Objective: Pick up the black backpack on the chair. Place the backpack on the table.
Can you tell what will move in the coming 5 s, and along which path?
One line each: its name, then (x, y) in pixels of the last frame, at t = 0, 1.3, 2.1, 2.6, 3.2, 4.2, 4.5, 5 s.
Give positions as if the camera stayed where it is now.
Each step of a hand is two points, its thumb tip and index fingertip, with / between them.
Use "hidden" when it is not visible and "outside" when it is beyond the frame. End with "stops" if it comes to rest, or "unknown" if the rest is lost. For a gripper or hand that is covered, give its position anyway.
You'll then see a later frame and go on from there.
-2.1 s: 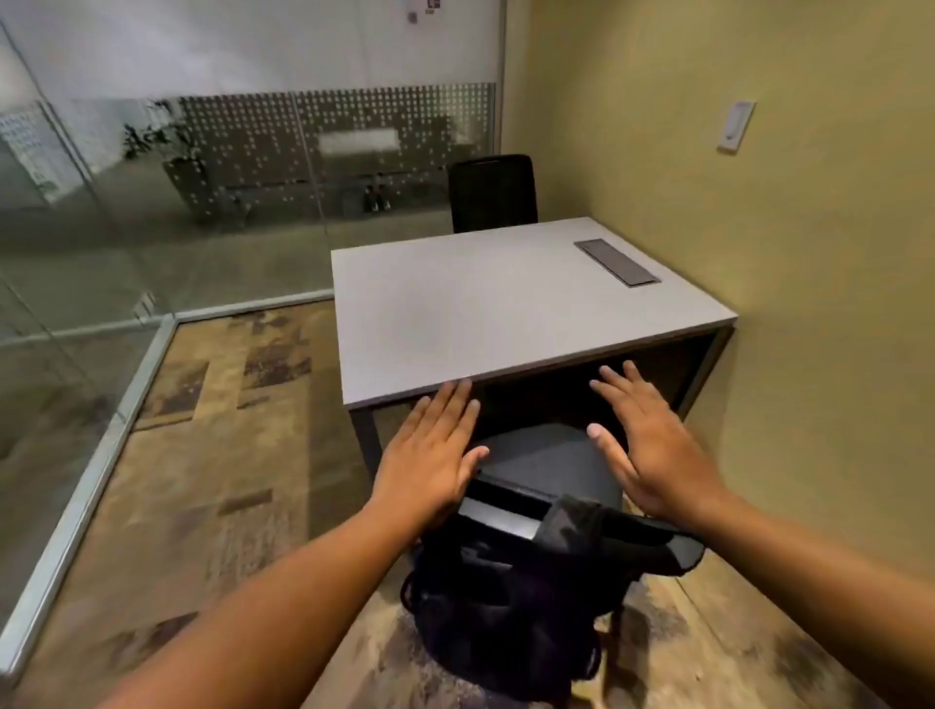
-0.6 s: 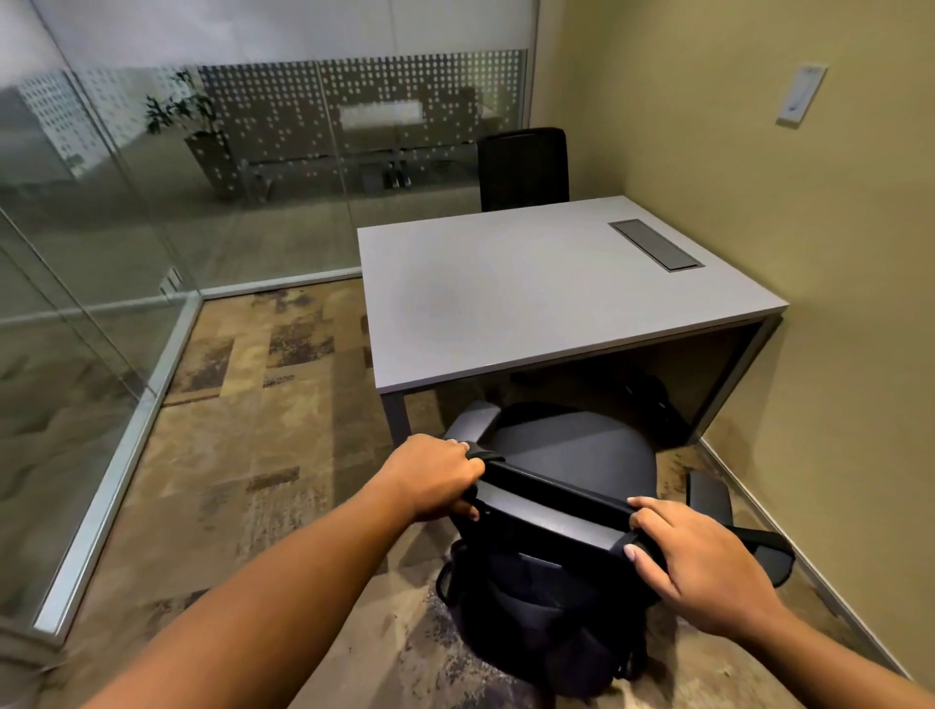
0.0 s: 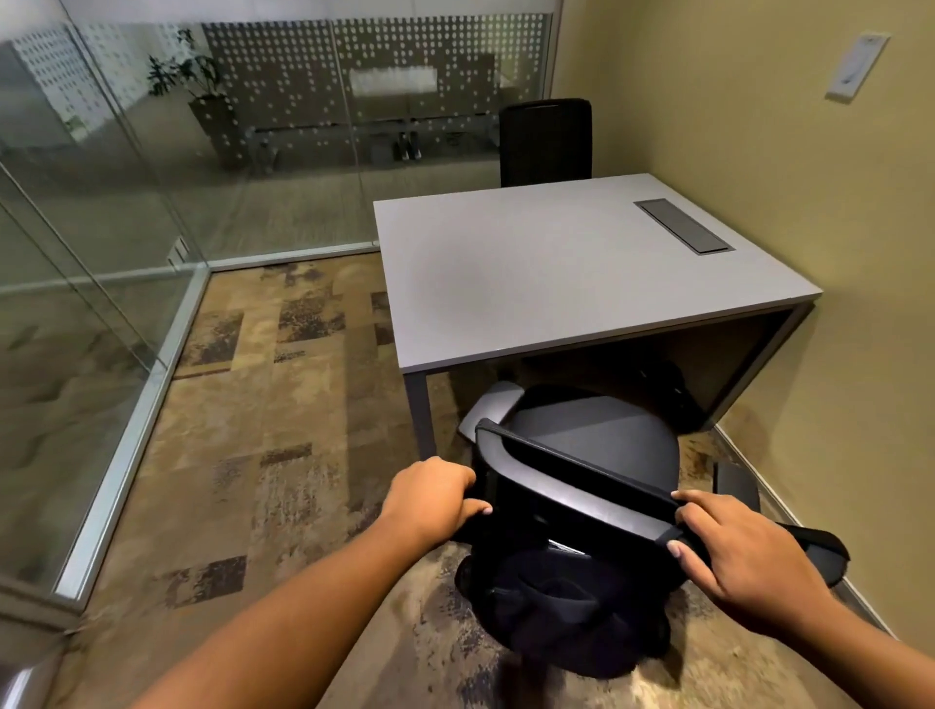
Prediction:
black backpack: (567, 602) outside outside outside outside outside outside outside
black office chair with armrests: (584, 471) (558, 462) stops
left hand: (491, 502)/(464, 497) (901, 689)/(926, 681) outside outside outside outside outside (913, 207)/outside
right hand: (670, 539)/(681, 529) outside outside outside outside outside outside outside

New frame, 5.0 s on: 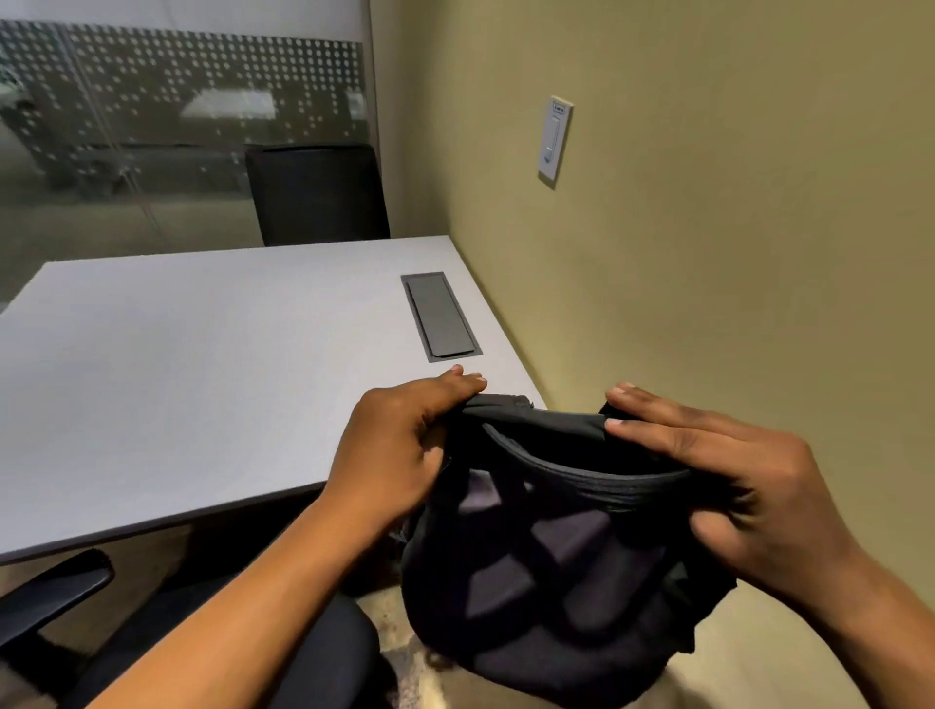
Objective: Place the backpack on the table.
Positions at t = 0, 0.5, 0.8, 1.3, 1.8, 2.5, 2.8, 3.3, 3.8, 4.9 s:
black backpack: (555, 548) (529, 386) (497, 336) (496, 314) (512, 297) (524, 303) (524, 302) (524, 299) (521, 301) (515, 304)
left hand: (419, 425)/(474, 375) (434, 285)/(462, 242) (425, 214)/(451, 187) (473, 212)/(474, 192) (468, 359)/(447, 356) (477, 368)/(455, 358) (475, 361)/(454, 352) (473, 359)/(452, 349) (473, 357)/(451, 347) (480, 378)/(456, 357)
right hand: (704, 491)/(613, 417) (625, 317)/(564, 261) (580, 245)/(532, 196) (536, 240)/(534, 206) (506, 323)/(493, 312) (523, 352)/(519, 335) (518, 344)/(513, 328) (515, 340)/(512, 324) (513, 339)/(509, 324) (522, 386)/(525, 362)

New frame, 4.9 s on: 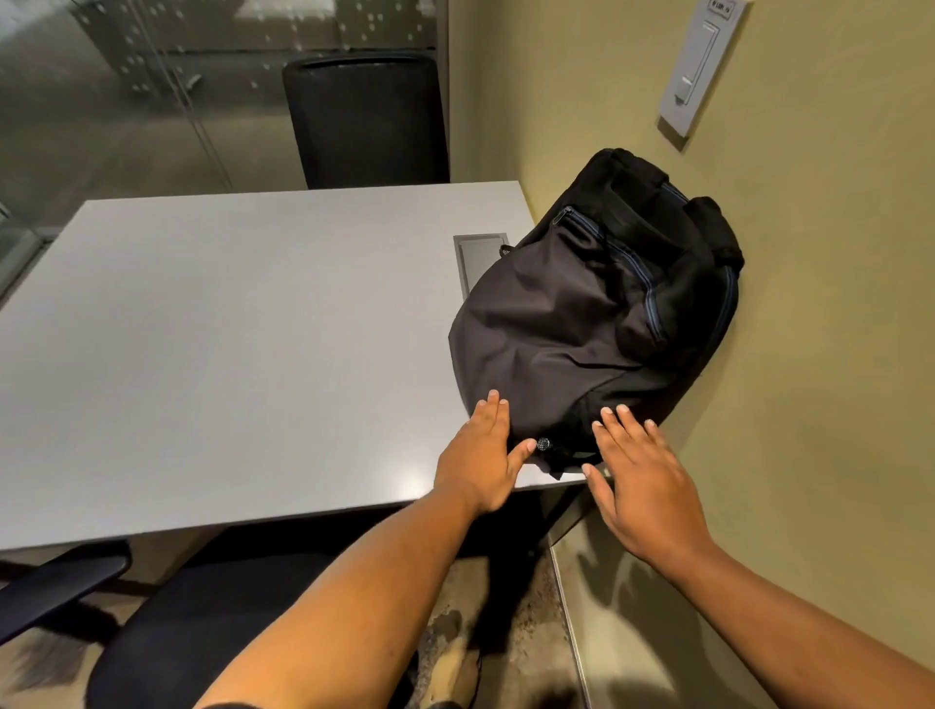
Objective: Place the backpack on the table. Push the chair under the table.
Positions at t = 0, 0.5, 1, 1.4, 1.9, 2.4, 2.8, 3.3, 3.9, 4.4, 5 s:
black office chair with armrests: (190, 629) (190, 629) (190, 629) (190, 629) (190, 629) (190, 629) (190, 629) outside hidden outside outside
left hand: (530, 437)/(501, 394) (536, 516)/(494, 467) (451, 669)/(410, 590) outside outside unknown
right hand: (588, 466)/(597, 424) (600, 548)/(607, 493) (566, 691)/(578, 613) outside outside outside outside unknown

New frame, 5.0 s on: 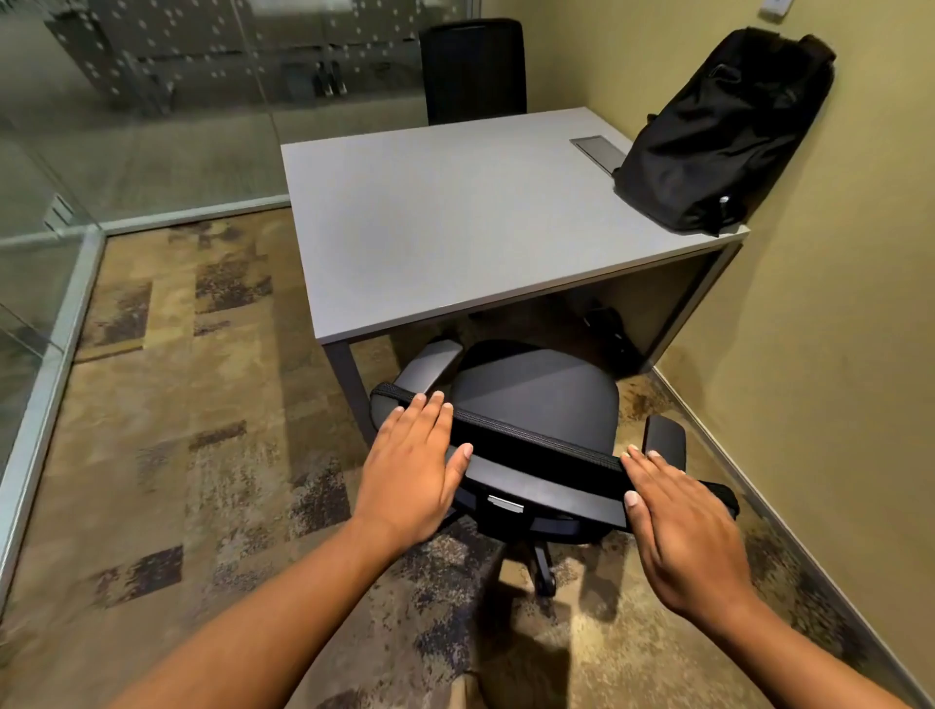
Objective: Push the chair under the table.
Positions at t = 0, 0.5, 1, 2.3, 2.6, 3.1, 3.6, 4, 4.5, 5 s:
black office chair with armrests: (529, 446) (537, 457) (559, 458) (578, 443) (583, 423) (580, 393) (581, 369) (578, 348) (583, 312) (580, 298)
left hand: (466, 440)/(448, 400) (521, 464)/(489, 422) (617, 488)/(566, 450) (647, 467)/(590, 435) (645, 433)/(588, 403) (623, 386)/(574, 359) (614, 346)/(566, 325) (609, 317)/(562, 301) (597, 269)/(551, 263) (577, 253)/(536, 249)
right hand: (631, 492)/(625, 453) (690, 481)/(669, 445) (767, 458)/(732, 426) (781, 429)/(747, 403) (767, 399)/(735, 379) (740, 356)/(709, 342) (713, 315)/(689, 305) (700, 288)/(677, 280) (677, 246)/(654, 244) (662, 232)/(642, 226)

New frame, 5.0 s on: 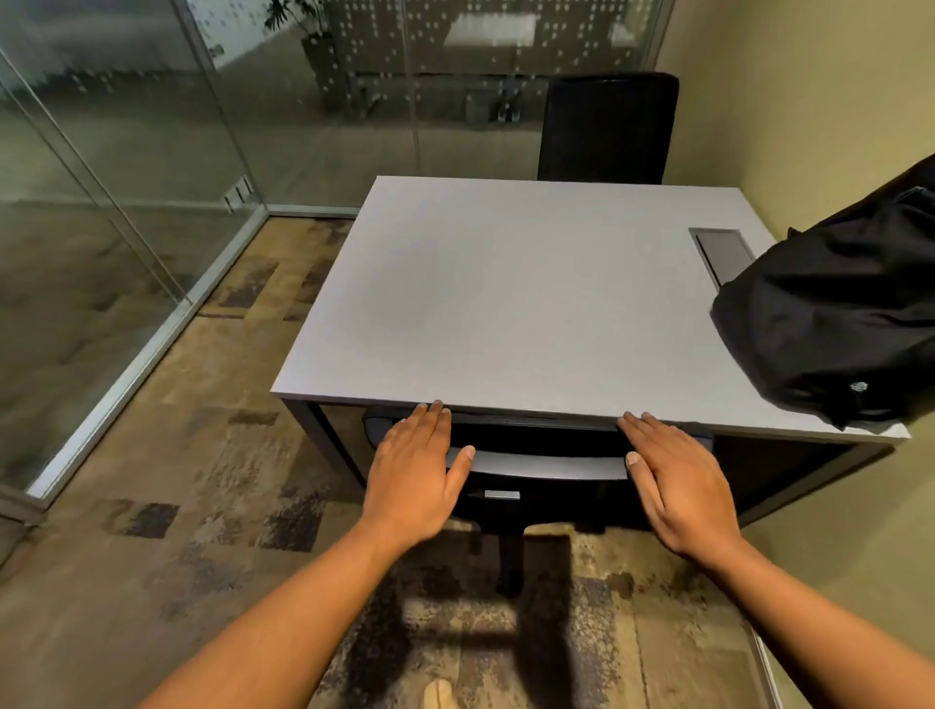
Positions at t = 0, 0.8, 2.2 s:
black office chair with armrests: (533, 468) (524, 440) (527, 434)
left hand: (470, 443)/(446, 406) (461, 406)/(440, 375) (461, 396)/(440, 366)
right hand: (628, 450)/(622, 421) (625, 413)/(624, 394) (625, 406)/(623, 385)

